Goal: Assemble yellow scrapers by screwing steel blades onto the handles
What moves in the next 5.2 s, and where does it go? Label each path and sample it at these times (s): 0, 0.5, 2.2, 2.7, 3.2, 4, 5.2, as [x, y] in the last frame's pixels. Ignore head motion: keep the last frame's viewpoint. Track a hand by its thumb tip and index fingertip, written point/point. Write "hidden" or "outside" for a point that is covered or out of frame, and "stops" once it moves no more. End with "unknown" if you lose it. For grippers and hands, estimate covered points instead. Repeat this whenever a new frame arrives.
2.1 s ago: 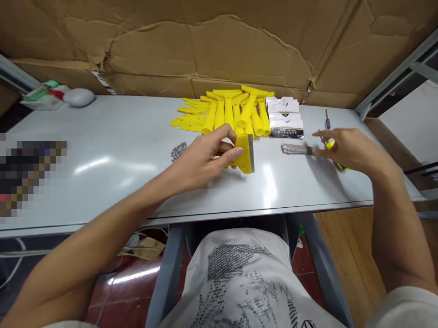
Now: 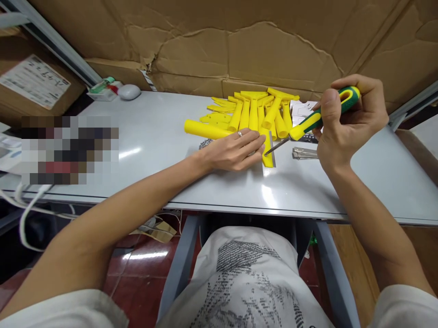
yellow scraper with steel blade: [236, 139] [245, 147] [245, 147] [245, 146] [244, 146] [261, 171] [273, 173]
green and yellow screwdriver: [311, 122] [300, 119] [300, 126] [307, 116] [307, 122] hidden [361, 90]
left hand: [253, 150]/[256, 156] [263, 156]/[265, 162] [266, 159]/[268, 161] [265, 158]/[268, 160] [265, 157]/[266, 160] [279, 178]/[281, 182] [223, 142]/[210, 116]
right hand: [325, 91]/[328, 90] [318, 110]/[327, 55] [332, 107]/[333, 75] [431, 116]/[365, 93] [349, 102]/[349, 77] unknown

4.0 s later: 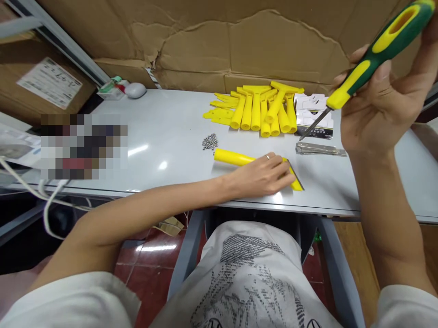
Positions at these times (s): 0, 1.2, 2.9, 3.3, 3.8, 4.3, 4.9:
yellow scraper with steel blade: [264, 166] [276, 167] [276, 167] [276, 167] [274, 168] [262, 156] [260, 155]
green and yellow screwdriver: hidden [359, 75] [320, 115] [325, 99] [348, 78] [321, 124] [308, 131]
small red and blue screwdriver: hidden hidden [183, 76] [193, 99] [194, 106] stops
left hand: [282, 173]/[284, 176] [225, 137]/[213, 111] [183, 89]/[182, 82] [198, 98]/[190, 108] [279, 167]/[274, 150] [264, 159]/[262, 153] [263, 159]/[262, 153]

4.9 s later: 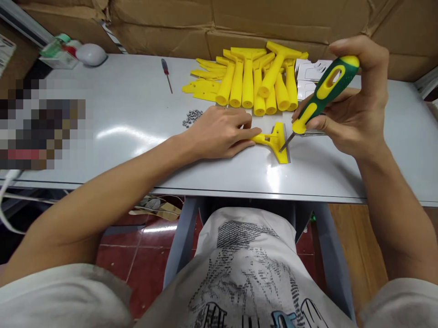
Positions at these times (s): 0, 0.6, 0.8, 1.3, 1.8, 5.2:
green and yellow screwdriver: [317, 102] [319, 93] [319, 95] [343, 80] [320, 99] [321, 109]
right hand: [302, 141]/[339, 48] [286, 128]/[343, 40] [290, 130]/[345, 38] [320, 110]/[395, 18] [306, 127]/[348, 55] [315, 138]/[352, 34]

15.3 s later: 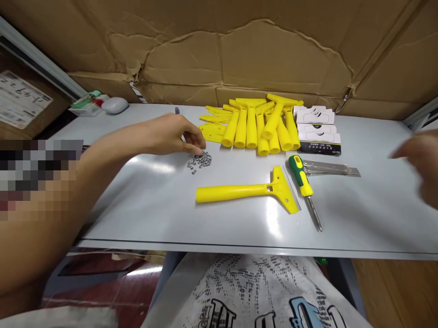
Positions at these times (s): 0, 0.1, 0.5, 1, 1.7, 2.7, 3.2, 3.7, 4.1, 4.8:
yellow scraper with steel blade: [252, 190] [252, 190] [252, 190] [252, 190] [252, 190] [254, 192] [257, 189] [252, 177] [255, 179] [257, 188]
left hand: [213, 149]/[200, 149] [211, 152]/[200, 151] [211, 141]/[198, 144] [282, 172]/[288, 184] [277, 174]/[280, 185] [274, 203]/[268, 161] [257, 191]/[260, 169] [253, 180]/[253, 166] [257, 182]/[261, 166] [267, 192]/[269, 184]

